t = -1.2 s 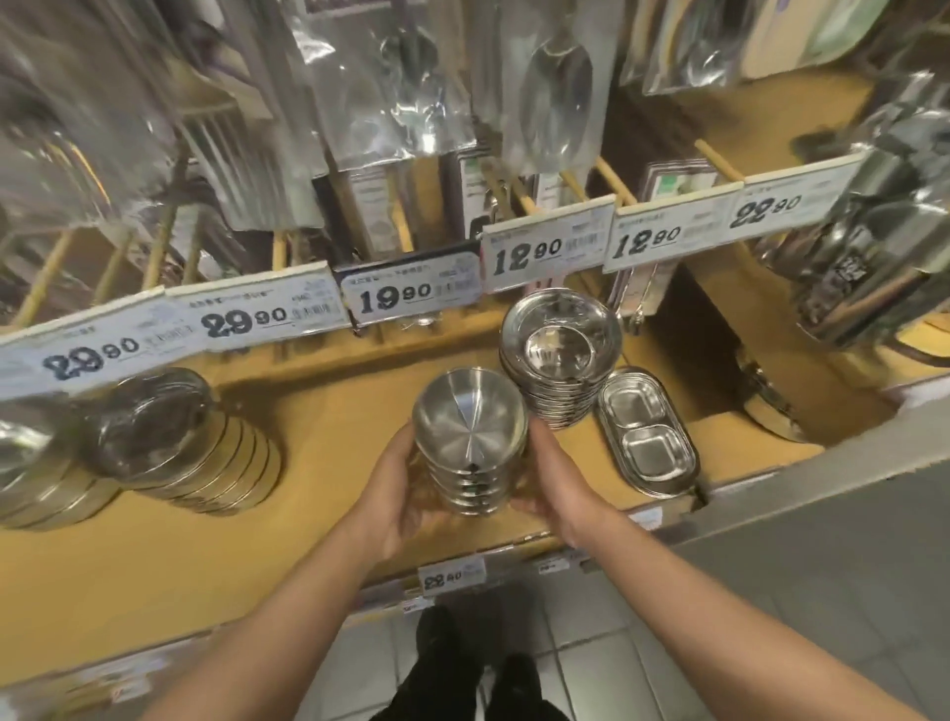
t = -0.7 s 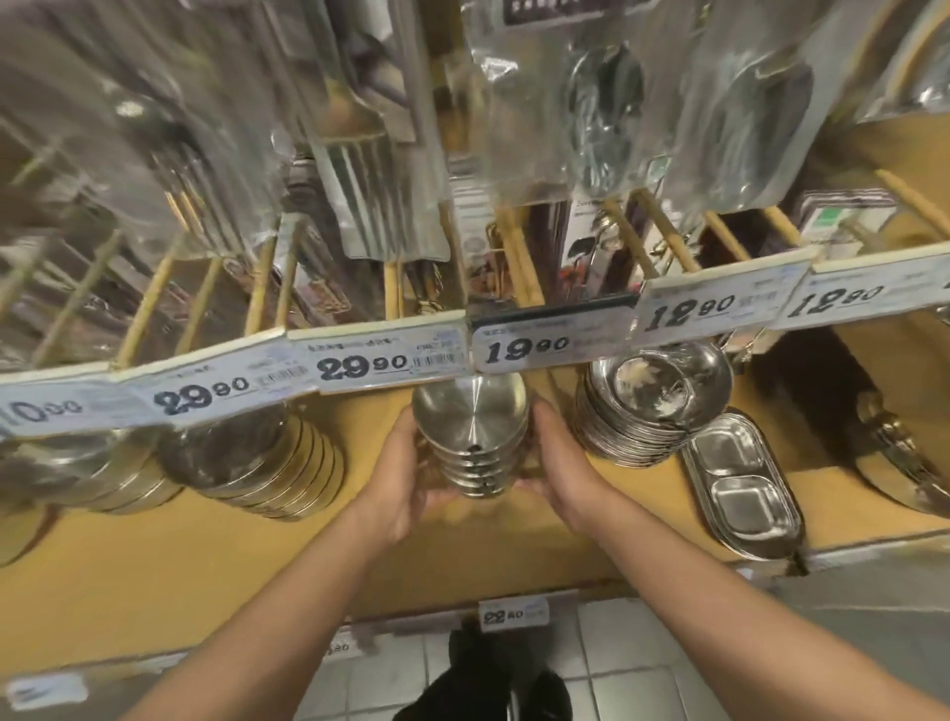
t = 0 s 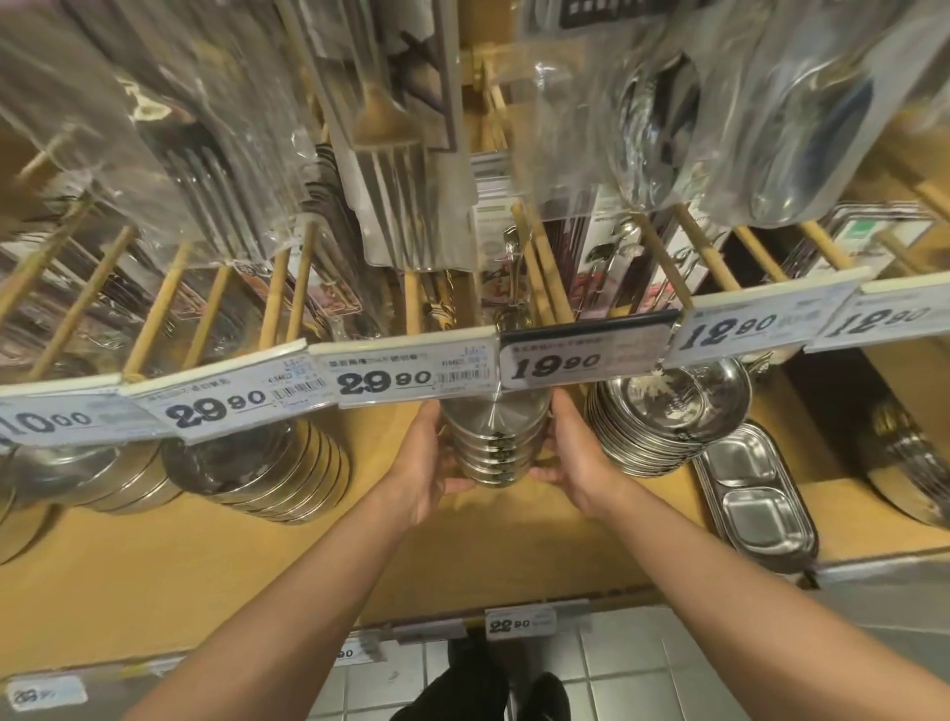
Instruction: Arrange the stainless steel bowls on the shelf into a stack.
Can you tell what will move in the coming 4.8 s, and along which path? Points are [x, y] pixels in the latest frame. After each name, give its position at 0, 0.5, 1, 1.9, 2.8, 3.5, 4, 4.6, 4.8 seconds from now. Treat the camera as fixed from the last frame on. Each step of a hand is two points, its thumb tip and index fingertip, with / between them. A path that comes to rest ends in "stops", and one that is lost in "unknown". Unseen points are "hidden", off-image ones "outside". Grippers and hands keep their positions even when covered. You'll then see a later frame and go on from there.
tall stack of shiny steel bowls: [260, 464] [260, 464] [260, 464] [313, 448] [353, 429] stops
short stack of brushed steel bowls: [92, 473] [92, 473] [92, 473] [92, 473] [92, 473] [130, 471] [129, 470] [140, 470] [140, 470]
left hand: [447, 391]/[477, 403] [408, 422]/[426, 433] [246, 555]/[267, 548] [258, 446]/[292, 450] [2, 496]/[43, 480] [76, 477]/[112, 475] [69, 474]/[106, 470] outside/[4, 572] outside
right hand: [545, 374]/[514, 384] [555, 434]/[537, 434] [400, 487]/[402, 488] [357, 420]/[336, 421] [194, 459]/[217, 451] [179, 449]/[164, 454] [201, 454]/[149, 463] [115, 579]/[108, 584] [49, 551]/[77, 531]

